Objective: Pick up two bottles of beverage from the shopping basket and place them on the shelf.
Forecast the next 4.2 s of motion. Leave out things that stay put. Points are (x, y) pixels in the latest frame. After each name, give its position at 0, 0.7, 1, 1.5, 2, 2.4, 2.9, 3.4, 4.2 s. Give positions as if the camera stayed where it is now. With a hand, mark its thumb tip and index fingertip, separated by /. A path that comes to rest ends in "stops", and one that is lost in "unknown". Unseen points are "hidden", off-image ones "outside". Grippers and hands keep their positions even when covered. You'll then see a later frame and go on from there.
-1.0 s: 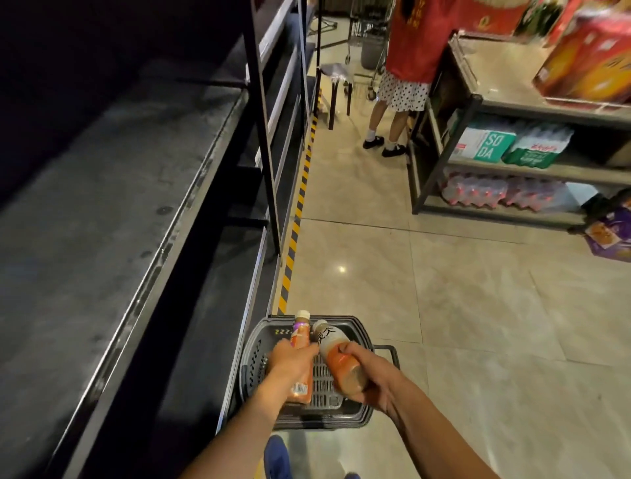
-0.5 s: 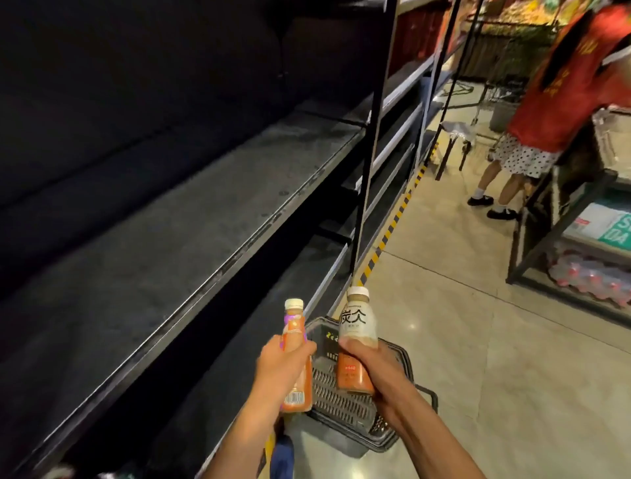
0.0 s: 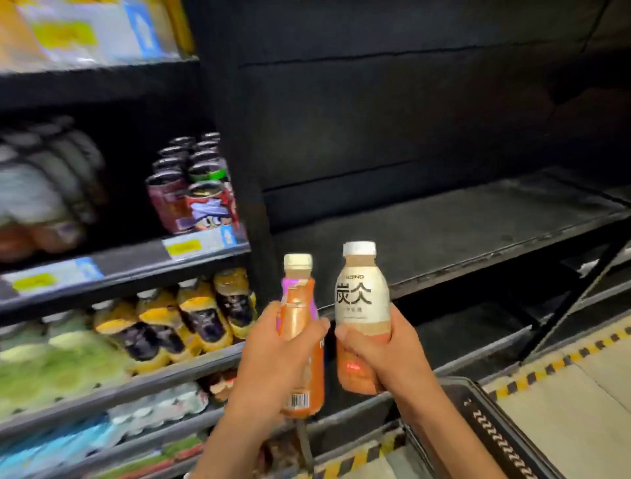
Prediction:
purple and orange Nescafe bottle: (300, 338) outside outside outside outside stops
white and orange Tanbing latte bottle: (362, 318) outside outside outside outside outside outside outside (25, 219)
left hand: (324, 314)/(311, 317) outside outside outside outside outside outside outside outside
right hand: (336, 332)/(352, 307) outside outside outside outside outside outside outside (2, 245)/(22, 187)

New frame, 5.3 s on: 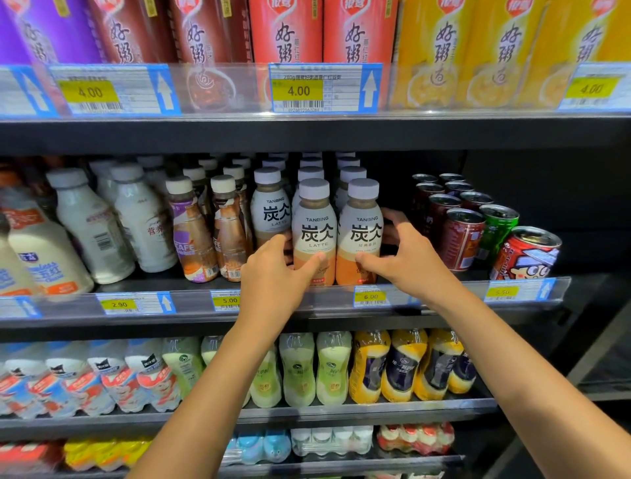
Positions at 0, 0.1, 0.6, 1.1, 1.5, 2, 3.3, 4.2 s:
left hand: (323, 249)/(298, 247) (323, 250)/(298, 245) (204, 223)/(184, 219) (196, 257)/(179, 260) (205, 259)/(187, 231) (206, 265)/(187, 243) (203, 269)/(192, 241) (202, 268)/(193, 251)
right hand: (357, 258)/(373, 210) (357, 257)/(373, 210) (266, 207)/(279, 186) (210, 238)/(244, 237) (222, 243)/(245, 253) (232, 246)/(247, 253) (222, 260)/(245, 253) (223, 259)/(243, 252)

